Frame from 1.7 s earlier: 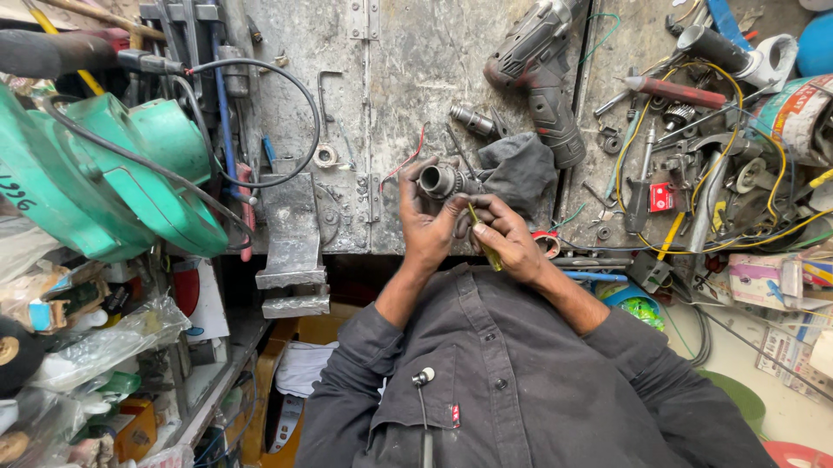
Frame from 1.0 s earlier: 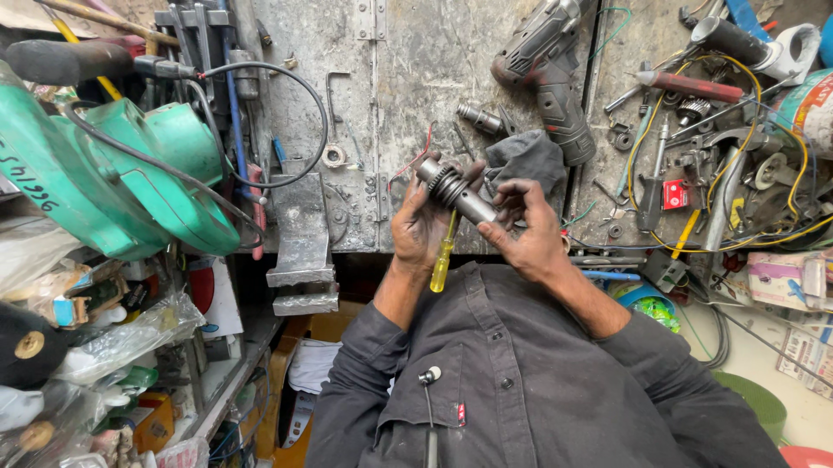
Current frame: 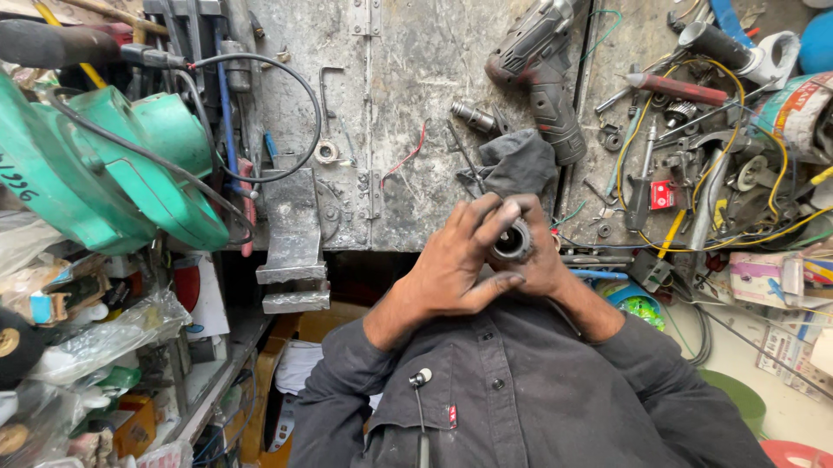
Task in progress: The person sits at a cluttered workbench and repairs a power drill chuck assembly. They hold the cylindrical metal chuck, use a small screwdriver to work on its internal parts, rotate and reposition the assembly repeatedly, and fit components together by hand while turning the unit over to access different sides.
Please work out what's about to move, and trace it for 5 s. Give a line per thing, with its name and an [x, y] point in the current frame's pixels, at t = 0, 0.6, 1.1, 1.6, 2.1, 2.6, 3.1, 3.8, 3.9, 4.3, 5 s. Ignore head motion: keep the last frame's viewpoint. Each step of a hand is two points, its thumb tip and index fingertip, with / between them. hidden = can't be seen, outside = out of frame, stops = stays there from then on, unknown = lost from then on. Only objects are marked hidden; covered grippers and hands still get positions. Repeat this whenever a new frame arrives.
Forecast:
cylindrical metal chuck assembly with gear: [510, 241] [518, 270] [521, 265] [511, 258] [509, 272] [509, 255] [475, 226] [440, 228] stops
small yellow-handled screwdriver: [464, 259] [481, 260] [481, 257] [476, 255] [473, 261] [473, 251] hidden hidden hidden hidden hidden
left hand: [512, 281]/[503, 205] [465, 273]/[471, 252] [471, 269]/[471, 252] [471, 264]/[468, 250] [473, 270]/[464, 256] [469, 263]/[466, 242] [468, 247]/[466, 193] [433, 228]/[423, 198] stops
right hand: [484, 258]/[500, 209] [480, 275]/[499, 243] [479, 267]/[499, 239] [471, 264]/[491, 233] [468, 272]/[489, 244] [468, 261]/[488, 233] [447, 248]/[457, 208] [424, 245]/[424, 202] stops

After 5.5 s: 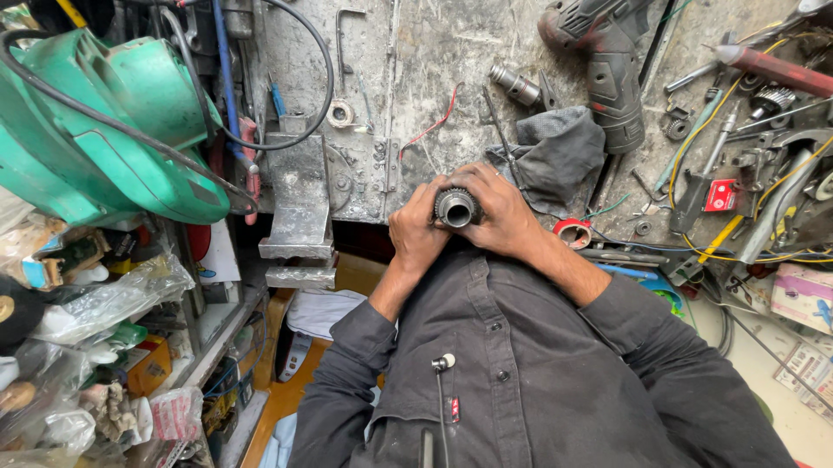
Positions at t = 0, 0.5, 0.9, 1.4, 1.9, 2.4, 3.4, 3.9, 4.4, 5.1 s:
cylindrical metal chuck assembly with gear: [454, 208] [460, 205] [457, 212] [473, 215] [493, 216] [478, 223] [453, 177] [434, 178] [448, 175] [472, 141]
left hand: [453, 204]/[443, 173] [457, 206]/[449, 173] [458, 214]/[450, 178] [478, 225]/[467, 184] [487, 232]/[474, 181] [494, 249]/[489, 215] [450, 178]/[441, 129] [468, 190]/[425, 138] [480, 190]/[446, 137] [502, 160]/[472, 106]
right hand: [442, 226]/[446, 182] [445, 229]/[452, 181] [457, 230]/[454, 187] [471, 232]/[469, 189] [481, 232]/[487, 188] [486, 261]/[487, 199] [459, 229]/[471, 170] [468, 226]/[475, 171] [598, 183]/[598, 167] [760, 227]/[804, 220]

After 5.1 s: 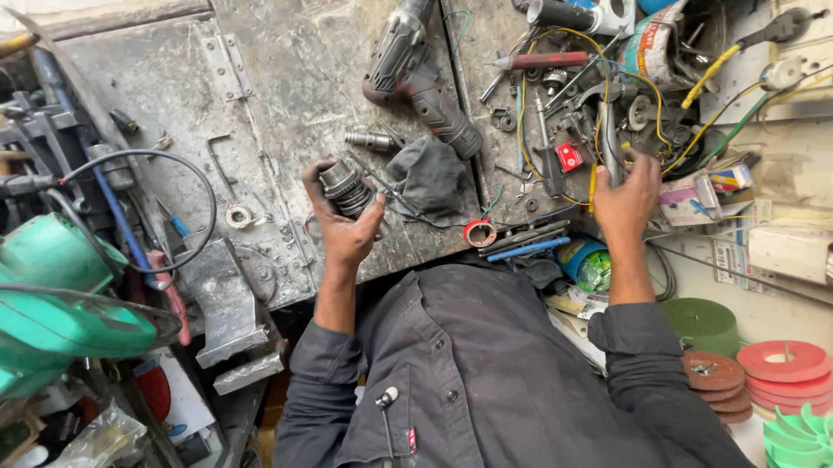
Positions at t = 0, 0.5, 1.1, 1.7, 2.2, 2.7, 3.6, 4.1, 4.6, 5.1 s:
cylindrical metal chuck assembly with gear: [349, 190] [348, 192] [349, 190] [347, 191] [341, 190] [347, 189] [358, 228] [351, 214] [347, 199] [339, 194]
small blue-handled screwdriver: [178, 225] [178, 225] [178, 225] [178, 225] [178, 225] [178, 225] [179, 206] [180, 195] [294, 143] [382, 207]
left hand: [381, 194]/[335, 164] [381, 196]/[335, 161] [382, 196]/[335, 163] [382, 196]/[335, 162] [377, 196]/[329, 162] [386, 192]/[332, 160] [395, 228]/[346, 191] [394, 222]/[340, 180] [391, 217]/[325, 167] [380, 213]/[321, 164]
right hand: [605, 164]/[627, 146] [618, 146]/[632, 144] [567, 133]/[590, 111] [558, 151]/[563, 127] [660, 139]/[668, 121] [496, 110]/[492, 101] [194, 217]/[174, 220] [174, 175]/[155, 175] [285, 111]/[278, 105] [397, 217]/[383, 204]

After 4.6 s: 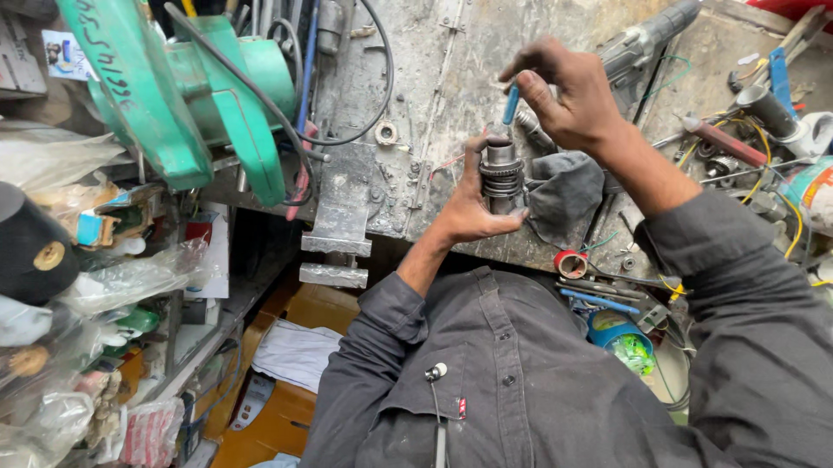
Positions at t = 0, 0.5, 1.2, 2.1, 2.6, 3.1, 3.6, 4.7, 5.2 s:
cylindrical metal chuck assembly with gear: [501, 175] [491, 167] [504, 174] [511, 174] [507, 172] [502, 168] [506, 171] [511, 168] [529, 181]
small blue-handled screwdriver: [512, 103] [535, 201] [535, 206] [543, 207] [550, 212] [540, 201] [543, 201] [556, 201] [556, 204]
left hand: [527, 213]/[503, 137] [516, 204]/[494, 132] [517, 209]/[508, 137] [541, 208]/[513, 144] [538, 205]/[506, 138] [536, 197]/[501, 137] [527, 205]/[506, 137] [543, 198]/[511, 135] [555, 210]/[530, 148]
right hand: [523, 70]/[521, 61] [543, 217]/[535, 198] [545, 210]/[535, 201] [541, 210]/[546, 201] [538, 209]/[537, 204] [536, 199]/[539, 196] [547, 203]/[546, 200] [545, 197]/[545, 193] [552, 207]/[553, 197]

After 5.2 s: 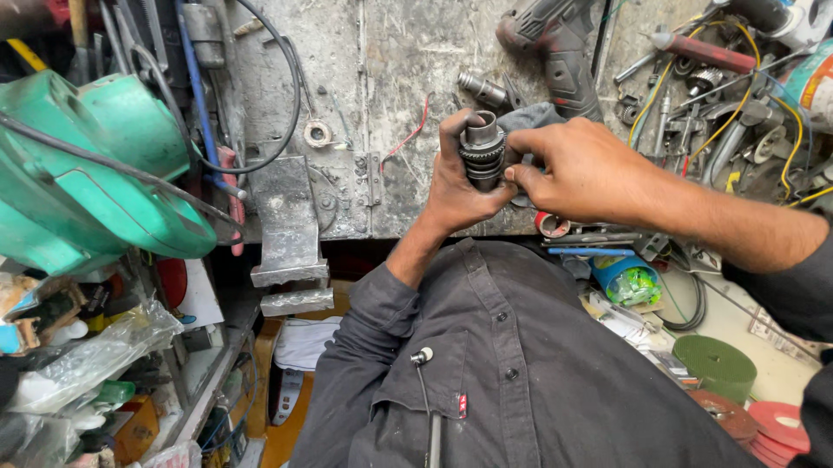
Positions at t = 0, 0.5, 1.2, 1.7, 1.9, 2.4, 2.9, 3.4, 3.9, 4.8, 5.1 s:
cylindrical metal chuck assembly with gear: [482, 151] [459, 140] [464, 143] [457, 141] [453, 139] [449, 153] [455, 151] [471, 137] [476, 133] [485, 177] [492, 191]
small blue-handled screwdriver: [512, 175] [513, 177] [500, 173] [508, 177] [509, 181] [503, 180] [514, 181] [525, 166] [532, 166] [531, 170] hidden
left hand: [517, 176]/[474, 116] [504, 166]/[450, 108] [504, 168]/[455, 111] [501, 166]/[446, 107] [495, 168]/[439, 107] [485, 170]/[430, 120] [496, 170]/[444, 121] [459, 139]/[447, 97] [481, 137]/[471, 100] [521, 211]/[475, 146] [524, 214]/[477, 171]
right hand: [509, 178]/[510, 165] [498, 175]/[500, 170] [500, 178]/[506, 169] [495, 176]/[498, 172] [492, 176]/[495, 171] [512, 180]/[505, 179] [528, 184]/[514, 174] [482, 173]/[496, 137] [494, 171]/[505, 149] [518, 176]/[513, 151] [522, 195]/[508, 185]

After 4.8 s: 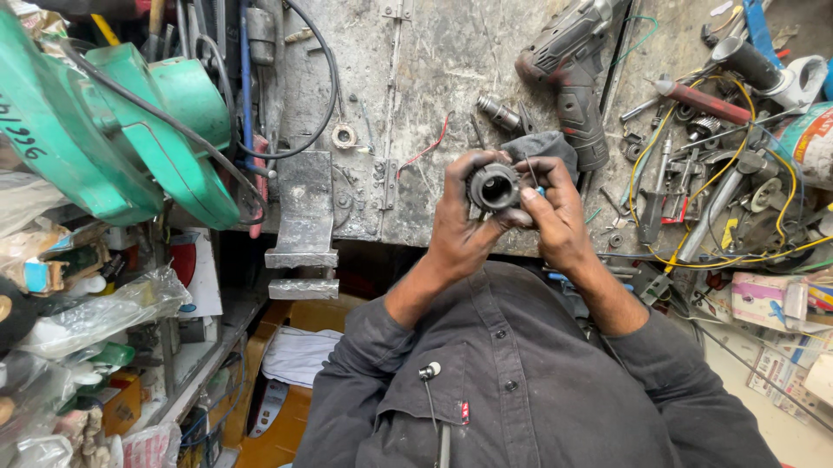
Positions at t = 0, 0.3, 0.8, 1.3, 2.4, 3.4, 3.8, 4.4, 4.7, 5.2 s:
cylindrical metal chuck assembly with gear: [495, 189] [500, 204] [504, 210] [517, 215] [526, 237] [518, 251] [506, 222] [501, 232] stops
small blue-handled screwdriver: [538, 189] hidden hidden hidden hidden [577, 237] [535, 230] [536, 251] [553, 258] [556, 254]
left hand: [525, 219]/[488, 155] [529, 224]/[488, 176] [538, 236]/[496, 177] [548, 242]/[509, 181] [559, 249]/[521, 206] [546, 302]/[530, 225] [460, 201]/[511, 204] [487, 202]/[510, 225] [482, 204]/[506, 224] [485, 211]/[509, 228]
right hand: [525, 193]/[522, 170] [527, 213]/[515, 203] [532, 208]/[520, 198] [546, 213]/[536, 206] [553, 228]/[547, 220] [561, 251]/[565, 241] [545, 242]/[546, 226] [535, 260]/[544, 247] [528, 256]/[542, 256] [531, 255]/[543, 255]

